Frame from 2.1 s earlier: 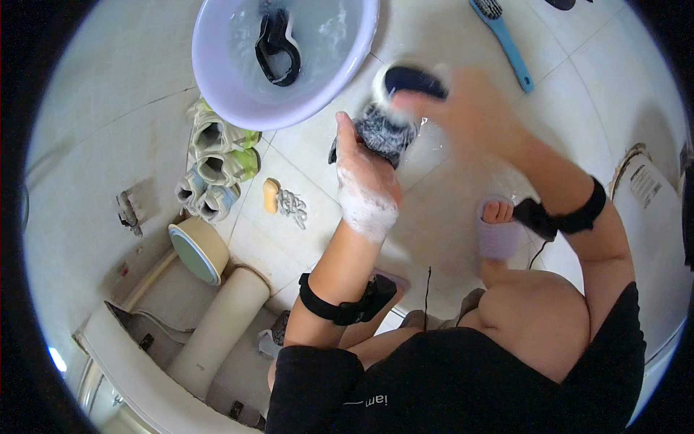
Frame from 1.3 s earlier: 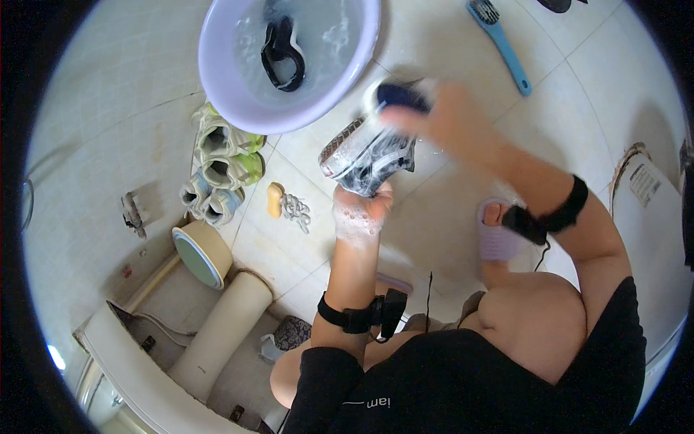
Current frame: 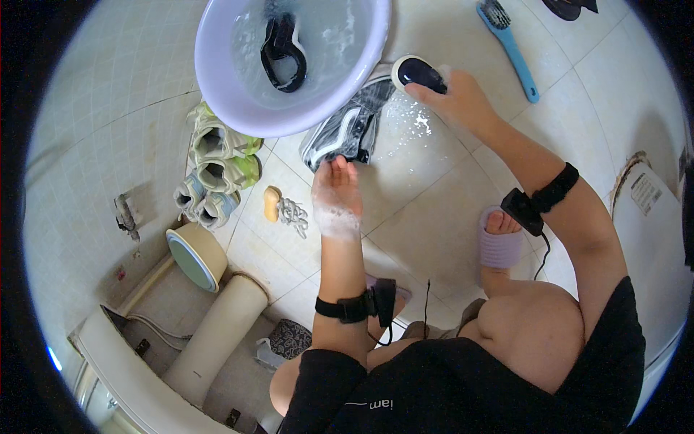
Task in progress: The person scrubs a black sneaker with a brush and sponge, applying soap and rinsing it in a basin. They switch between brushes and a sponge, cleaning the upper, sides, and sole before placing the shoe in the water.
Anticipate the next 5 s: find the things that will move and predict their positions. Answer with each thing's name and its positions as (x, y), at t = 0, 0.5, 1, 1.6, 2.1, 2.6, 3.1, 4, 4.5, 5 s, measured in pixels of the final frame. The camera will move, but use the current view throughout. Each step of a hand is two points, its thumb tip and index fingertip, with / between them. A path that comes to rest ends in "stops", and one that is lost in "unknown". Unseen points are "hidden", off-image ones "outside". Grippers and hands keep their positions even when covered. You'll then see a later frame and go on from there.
black canvas sneaker: (347, 127) (353, 124) (406, 126) (404, 125) (414, 100) (406, 124) (413, 105) (410, 111) (402, 109) (390, 120)
white scrub brush with navy handle: (421, 76) (433, 80) (461, 78) (422, 98) (409, 126) (419, 92) (414, 129) (437, 44) (432, 81) (421, 155)
left hand: (320, 165)/(327, 161) (329, 135)/(334, 134) (388, 133)/(396, 125) (383, 124)/(407, 113) (375, 124)/(405, 111) (375, 126)/(406, 114) (381, 126)/(411, 113) (380, 120)/(415, 116) (413, 132)/(421, 137) (381, 139)/(400, 131)
right hand: (408, 91)/(435, 97) (420, 92)/(444, 102) (442, 85)/(475, 103) (411, 109)/(435, 90) (403, 137)/(410, 103) (411, 134)/(416, 99) (411, 131)/(417, 96) (429, 88)/(438, 55) (423, 118)/(426, 80) (421, 163)/(415, 125)

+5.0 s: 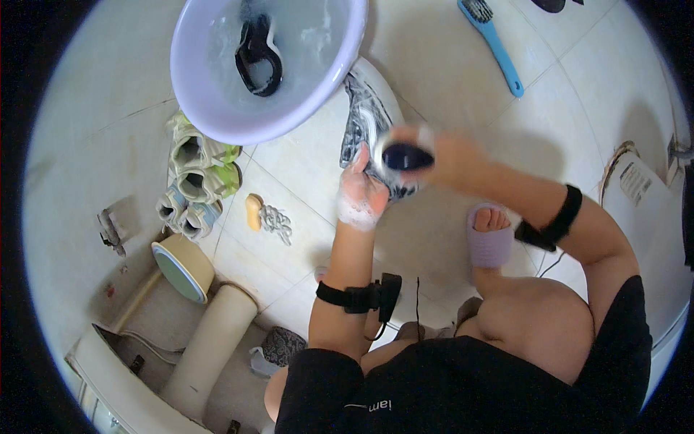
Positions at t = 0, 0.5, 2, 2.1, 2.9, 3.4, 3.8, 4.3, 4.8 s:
black canvas sneaker: (372, 122) (370, 111) (359, 127) (402, 165) (359, 168) (365, 164) (343, 214) (333, 210) (367, 157)
white scrub brush with navy handle: (404, 157) (437, 86) (397, 146) (386, 89) (406, 119) (403, 130) (366, 175) (415, 120) (466, 146)
left hand: (363, 141)/(382, 132) (377, 142)/(370, 142) (380, 160)/(383, 158) (388, 171)/(390, 155) (413, 164)/(391, 148) (391, 222)/(400, 205) (361, 240)/(350, 243) (339, 296)/(337, 290) (386, 233)/(385, 218)
right hand: (405, 165)/(398, 126) (422, 102)/(434, 76) (400, 154)/(393, 108) (389, 137)/(387, 94) (406, 139)/(406, 108) (400, 157)/(400, 126) (370, 196)/(362, 150) (402, 123)/(410, 107) (478, 111)/(481, 149)

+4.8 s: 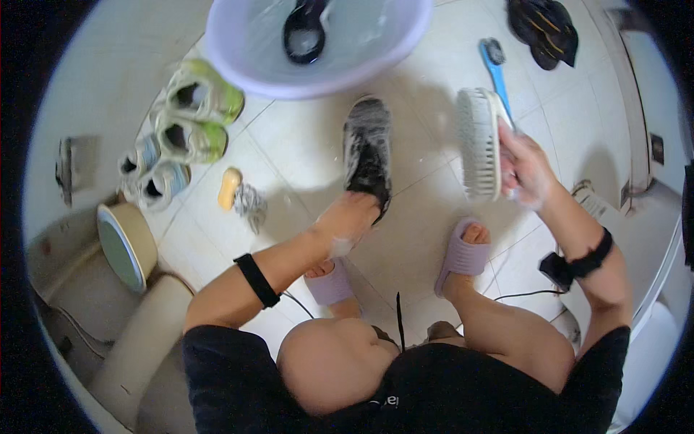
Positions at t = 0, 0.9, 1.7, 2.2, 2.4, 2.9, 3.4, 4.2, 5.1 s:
black canvas sneaker: (368, 152) (351, 157) stops
white scrub brush with navy handle: (483, 144) (270, 162) stops
blue long-handled brush: (498, 79) (498, 79) (493, 77) (456, 62) (440, 74) (331, 145) (291, 172) (275, 180) (354, 106)
yellow soap bar: (229, 188) (229, 188) (229, 188) (233, 183) (236, 180) (230, 189) (252, 183) (279, 200) (226, 188)
left hand: (376, 228)/(375, 214) (286, 197)/(260, 173) (277, 201)/(262, 185) (237, 198)/(222, 172) (239, 195)/(228, 168) (199, 184)/(223, 158) (220, 176)/(244, 153) (252, 168)/(277, 158) (236, 184)/(223, 173)
right hand: (499, 118)/(494, 148) (368, 143)/(371, 135) (482, 90)/(485, 103) (451, 77)/(448, 83) (421, 92)/(425, 99) (334, 180)/(349, 162) (291, 193)/(326, 180) (281, 200)/(311, 184) (358, 125)/(373, 146)

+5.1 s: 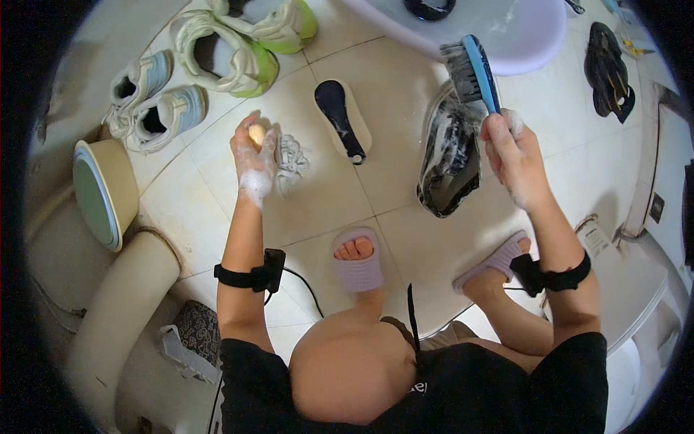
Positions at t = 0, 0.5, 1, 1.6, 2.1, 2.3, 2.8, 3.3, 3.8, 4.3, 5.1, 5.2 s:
black canvas sneaker: (450, 150) (450, 150) (458, 126) (490, 137) (489, 136) (488, 137) (489, 137) (499, 130) (495, 135) (488, 146) (508, 141) (497, 139)
blue long-handled brush: (484, 92) (509, 141) (505, 143) (544, 169) (514, 153) (520, 149) (535, 139) (551, 157) (551, 158) (601, 205) (604, 208) (601, 198)
yellow soap bar: (256, 135) (285, 160) stops
left hand: (270, 131)/(254, 115) (320, 143)/(302, 116) (464, 170)/(459, 161) (460, 160)/(446, 155) (447, 170)/(463, 118) (445, 165)/(460, 112) (444, 166)/(459, 114) (454, 164)/(486, 128) (458, 158)/(473, 147) (455, 165)/(461, 159) (467, 168)/(479, 140) (462, 166)/(468, 149)
right hand: (491, 117)/(486, 140) (484, 176)/(504, 169) (484, 176)/(496, 161) (550, 183)/(563, 173) (532, 164)/(549, 159) (548, 159)/(566, 156) (561, 143)/(574, 140) (578, 172)/(589, 175) (580, 175)/(589, 180) (618, 232)/(615, 242) stops

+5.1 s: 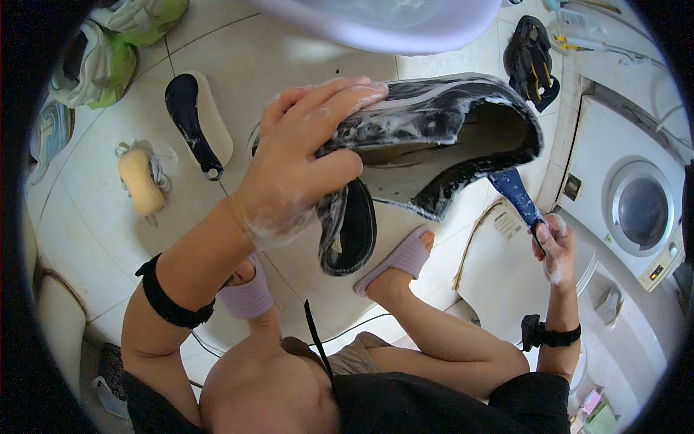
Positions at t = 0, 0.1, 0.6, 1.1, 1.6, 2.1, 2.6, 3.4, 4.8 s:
black canvas sneaker: (407, 141) (391, 137) (367, 137) (350, 142) (350, 135) (352, 133) (356, 126) (358, 119) (359, 118)
blue long-handled brush: (523, 202) (519, 192) (444, 166) (374, 149) (381, 145) (411, 136) (429, 114) (402, 118) (388, 128)
left hand: (348, 177)/(365, 138) (342, 172)/(350, 151) (335, 162)/(354, 130) (318, 172)/(337, 107) (327, 168)/(333, 105) (332, 168)/(332, 103) (332, 161)/(333, 99) (346, 144)/(337, 80) (330, 129)/(352, 88)
right hand: (539, 226)/(539, 234) (542, 223)/(539, 232) (487, 183)/(495, 188) (392, 145)/(431, 144) (402, 134)/(420, 141) (422, 124)/(429, 126) (443, 95)/(451, 110) (404, 115)/(413, 122) (401, 145)/(433, 139)

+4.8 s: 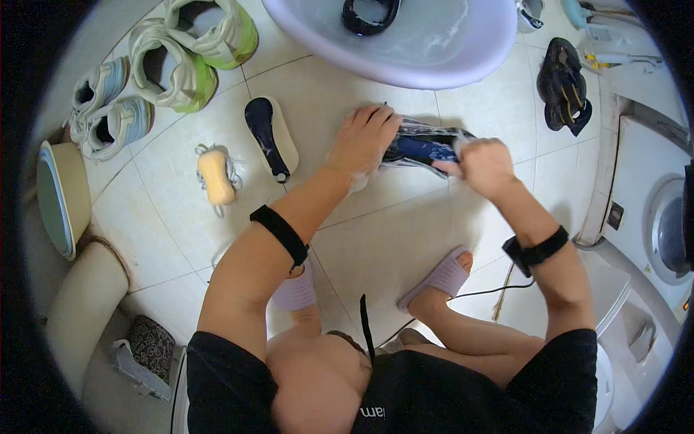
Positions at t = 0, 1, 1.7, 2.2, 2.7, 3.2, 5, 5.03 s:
black canvas sneaker: (407, 143) (410, 136) (398, 144) (397, 151) (399, 149) (406, 147) (421, 140) (420, 141)
blue long-handled brush: (432, 153) (468, 136) (420, 154) (433, 155) (436, 147) (440, 148) (435, 149) (434, 150)
left hand: (383, 152)/(400, 117) (383, 159)/(395, 109) (375, 170)/(385, 120) (374, 178)/(381, 128) (373, 176)/(380, 131) (377, 174)/(385, 131) (402, 153)/(411, 122) (403, 155)/(411, 122)
right hand: (441, 167)/(470, 163) (469, 153)/(499, 149) (449, 165)/(474, 160) (454, 162)/(485, 165) (439, 161)/(473, 162) (455, 159)/(486, 162) (466, 166)/(481, 174) (465, 166)/(483, 174)

